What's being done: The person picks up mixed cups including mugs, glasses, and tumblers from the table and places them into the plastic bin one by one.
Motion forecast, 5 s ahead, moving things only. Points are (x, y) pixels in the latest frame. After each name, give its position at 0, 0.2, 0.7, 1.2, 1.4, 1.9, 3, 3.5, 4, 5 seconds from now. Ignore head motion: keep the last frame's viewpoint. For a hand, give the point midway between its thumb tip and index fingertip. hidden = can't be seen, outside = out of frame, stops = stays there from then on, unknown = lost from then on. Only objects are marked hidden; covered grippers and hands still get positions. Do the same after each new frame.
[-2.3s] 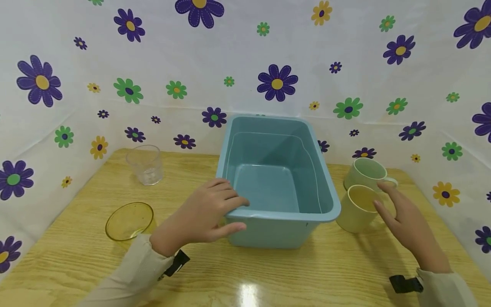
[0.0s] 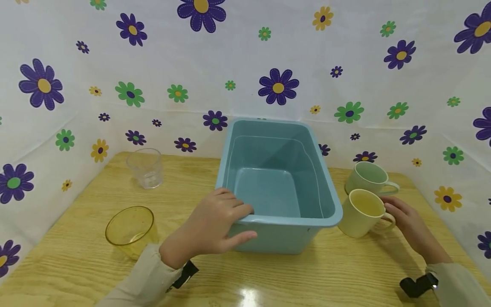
pale yellow mug: (361, 213) (361, 213) (361, 212) (361, 212) (361, 211) (359, 208) (356, 204) stops
right hand: (364, 198) (360, 197) (353, 198) (351, 202) (350, 201) (347, 198) (347, 195) (352, 199) (351, 200) (356, 204)

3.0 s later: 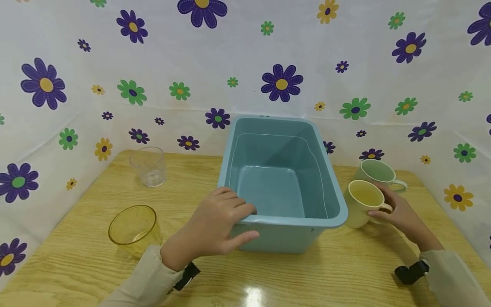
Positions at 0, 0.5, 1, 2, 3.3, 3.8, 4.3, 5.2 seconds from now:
right hand: (352, 194) (357, 198) (357, 199) (361, 203) (360, 208) stops

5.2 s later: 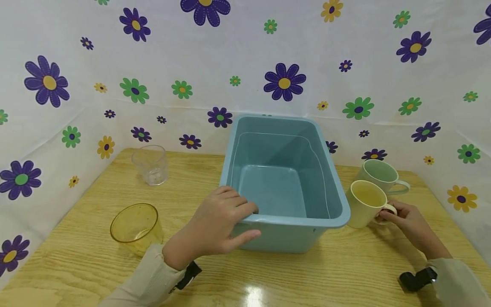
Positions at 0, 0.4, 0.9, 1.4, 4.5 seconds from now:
right hand: (362, 209) (366, 208) (370, 209) (371, 210) (373, 202)

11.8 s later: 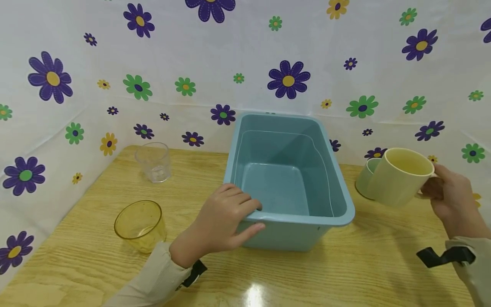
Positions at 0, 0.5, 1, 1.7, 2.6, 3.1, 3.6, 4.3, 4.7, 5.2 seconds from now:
pale yellow mug: hidden hidden (399, 167) (396, 159) (381, 152) (371, 144) (362, 140) (350, 135) (342, 132) (335, 130)

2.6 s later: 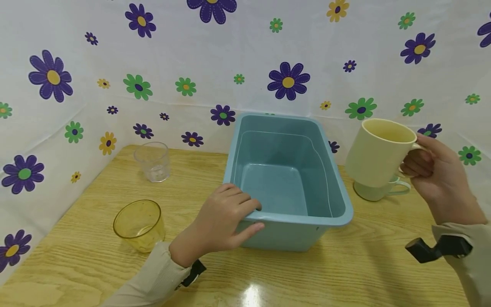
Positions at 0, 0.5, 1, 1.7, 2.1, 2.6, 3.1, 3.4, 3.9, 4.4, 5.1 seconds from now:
pale yellow mug: (380, 153) (370, 145) (361, 142) (349, 136) (341, 133) (335, 131) (324, 130) (319, 132) (305, 131) (296, 126) (287, 119)
right hand: (403, 147) (394, 141) unknown

